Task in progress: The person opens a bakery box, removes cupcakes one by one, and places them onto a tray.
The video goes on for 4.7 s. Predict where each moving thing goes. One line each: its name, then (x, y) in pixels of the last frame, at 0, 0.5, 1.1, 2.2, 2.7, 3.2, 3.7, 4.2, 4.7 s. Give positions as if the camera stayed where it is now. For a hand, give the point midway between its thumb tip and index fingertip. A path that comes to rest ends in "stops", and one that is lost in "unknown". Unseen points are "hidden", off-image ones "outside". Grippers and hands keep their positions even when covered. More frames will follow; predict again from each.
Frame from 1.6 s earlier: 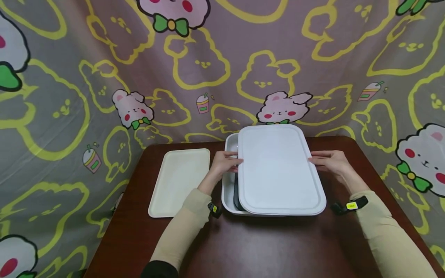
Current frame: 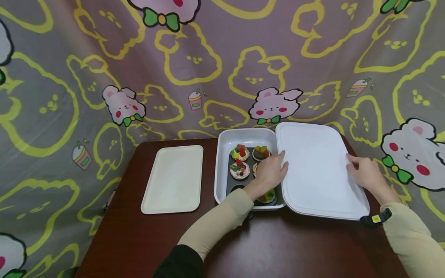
left hand: (286, 156) (301, 168) (305, 174) (302, 192) (303, 190) (302, 173) (279, 163) (260, 154) (258, 152)
right hand: (350, 161) (348, 166) (347, 170) (339, 172) (339, 172) (332, 170) (305, 174) (284, 184) (278, 187)

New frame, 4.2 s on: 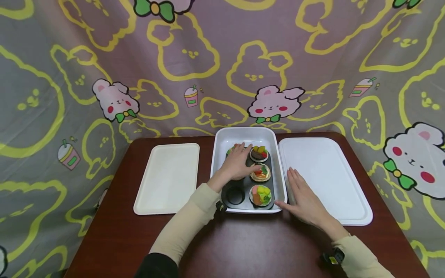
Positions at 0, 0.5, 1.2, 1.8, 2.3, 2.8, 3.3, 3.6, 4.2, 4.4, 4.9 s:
cream cupcake with red and yellow fruit: (231, 152) (235, 152) (240, 152) (239, 153) (239, 153) (240, 152) (239, 149) (238, 148) (231, 144) (224, 146) (208, 147)
left hand: (258, 155) (256, 153) (246, 148) (240, 155) (239, 156) (240, 154) (241, 149) (242, 146) (233, 143) (226, 145) (210, 145)
right hand: (282, 186) (276, 190) (275, 191) unknown

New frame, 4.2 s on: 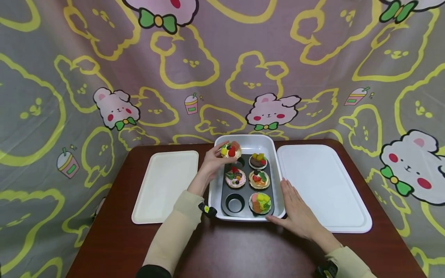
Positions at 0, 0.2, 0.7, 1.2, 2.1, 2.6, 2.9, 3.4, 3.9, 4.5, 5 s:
cream cupcake with red and yellow fruit: (230, 151) (223, 152) (207, 153) (193, 153) (184, 153) (185, 154) stops
left hand: (232, 150) (225, 151) (209, 152) (194, 153) (185, 152) (187, 152) (187, 153) (186, 155) (185, 155) (188, 153) (214, 161)

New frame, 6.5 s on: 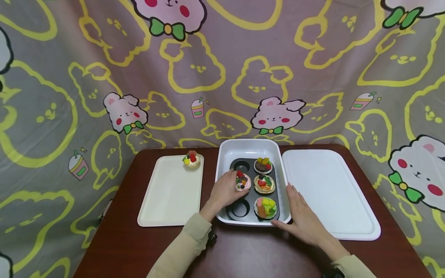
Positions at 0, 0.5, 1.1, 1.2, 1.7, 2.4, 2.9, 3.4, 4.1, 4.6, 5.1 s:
pink frosted cupcake with berries: (241, 182) (242, 182) (241, 184) (241, 184) (240, 180) (227, 167) (207, 163) (184, 160) (165, 159) stops
left hand: (243, 182) (242, 184) (241, 185) (241, 184) (242, 181) (228, 167) (207, 163) (184, 160) (165, 159) stops

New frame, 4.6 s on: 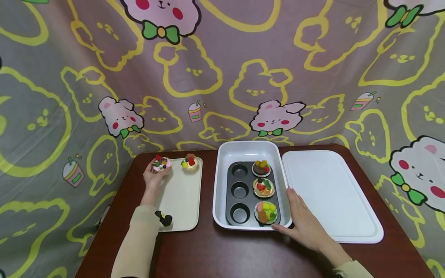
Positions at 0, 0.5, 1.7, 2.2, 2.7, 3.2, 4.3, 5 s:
left hand: (161, 163) (162, 163) (161, 166) (160, 165) (178, 152) (213, 151) (254, 162) (260, 166)

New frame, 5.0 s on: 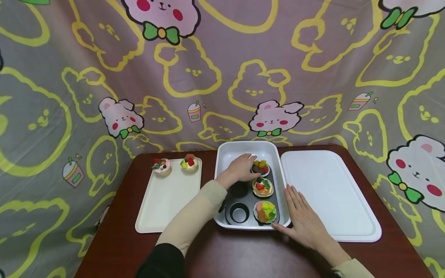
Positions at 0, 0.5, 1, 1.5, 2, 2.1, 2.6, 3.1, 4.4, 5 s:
chocolate cupcake with yellow fruit: (261, 168) (261, 168) (262, 168) (261, 167) (262, 166) (262, 165) (260, 162) (251, 156) (212, 167) (194, 175)
left hand: (259, 166) (262, 169) (262, 173) (262, 174) (262, 169) (263, 167) (262, 164) (251, 157) (211, 168) (192, 177)

